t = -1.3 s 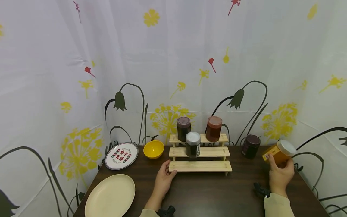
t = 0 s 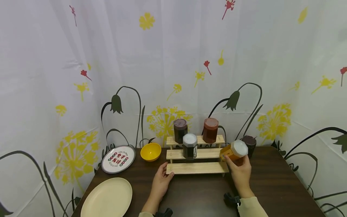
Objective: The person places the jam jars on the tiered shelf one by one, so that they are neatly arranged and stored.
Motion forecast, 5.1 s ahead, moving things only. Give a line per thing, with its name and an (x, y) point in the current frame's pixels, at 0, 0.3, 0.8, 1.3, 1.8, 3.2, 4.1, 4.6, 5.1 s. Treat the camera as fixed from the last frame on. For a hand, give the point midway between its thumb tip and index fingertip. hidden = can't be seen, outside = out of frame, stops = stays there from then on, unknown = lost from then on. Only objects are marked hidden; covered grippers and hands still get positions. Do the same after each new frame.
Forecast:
orange jam jar with white lid: (234, 152) (228, 152) (226, 150) (222, 148) (217, 148) (212, 146) stops
right hand: (223, 151) (217, 153) (216, 152) (213, 150) (207, 151) (204, 149) (204, 149) (207, 147) (230, 144)

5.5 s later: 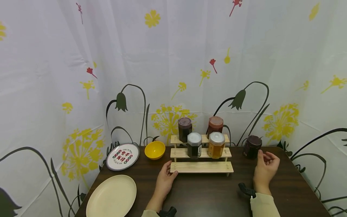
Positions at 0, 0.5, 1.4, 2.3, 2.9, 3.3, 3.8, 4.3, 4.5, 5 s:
dark purple jam jar: (252, 147) (252, 147) (253, 147) (253, 147) (255, 147) (257, 149) (261, 151) (256, 144) (255, 140) (246, 140)
right hand: (255, 150) (251, 146) (242, 147) (241, 147) (242, 146) (243, 146) (249, 147) (243, 143) (241, 139) (232, 140)

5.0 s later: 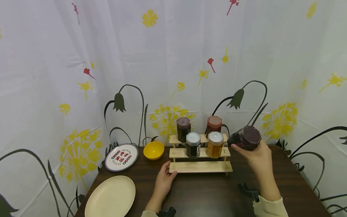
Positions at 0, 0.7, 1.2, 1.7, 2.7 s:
dark purple jam jar: (245, 139) (221, 149) (208, 158) (203, 162) (205, 163)
right hand: (231, 140) (209, 150) (197, 159) (196, 164) (198, 165)

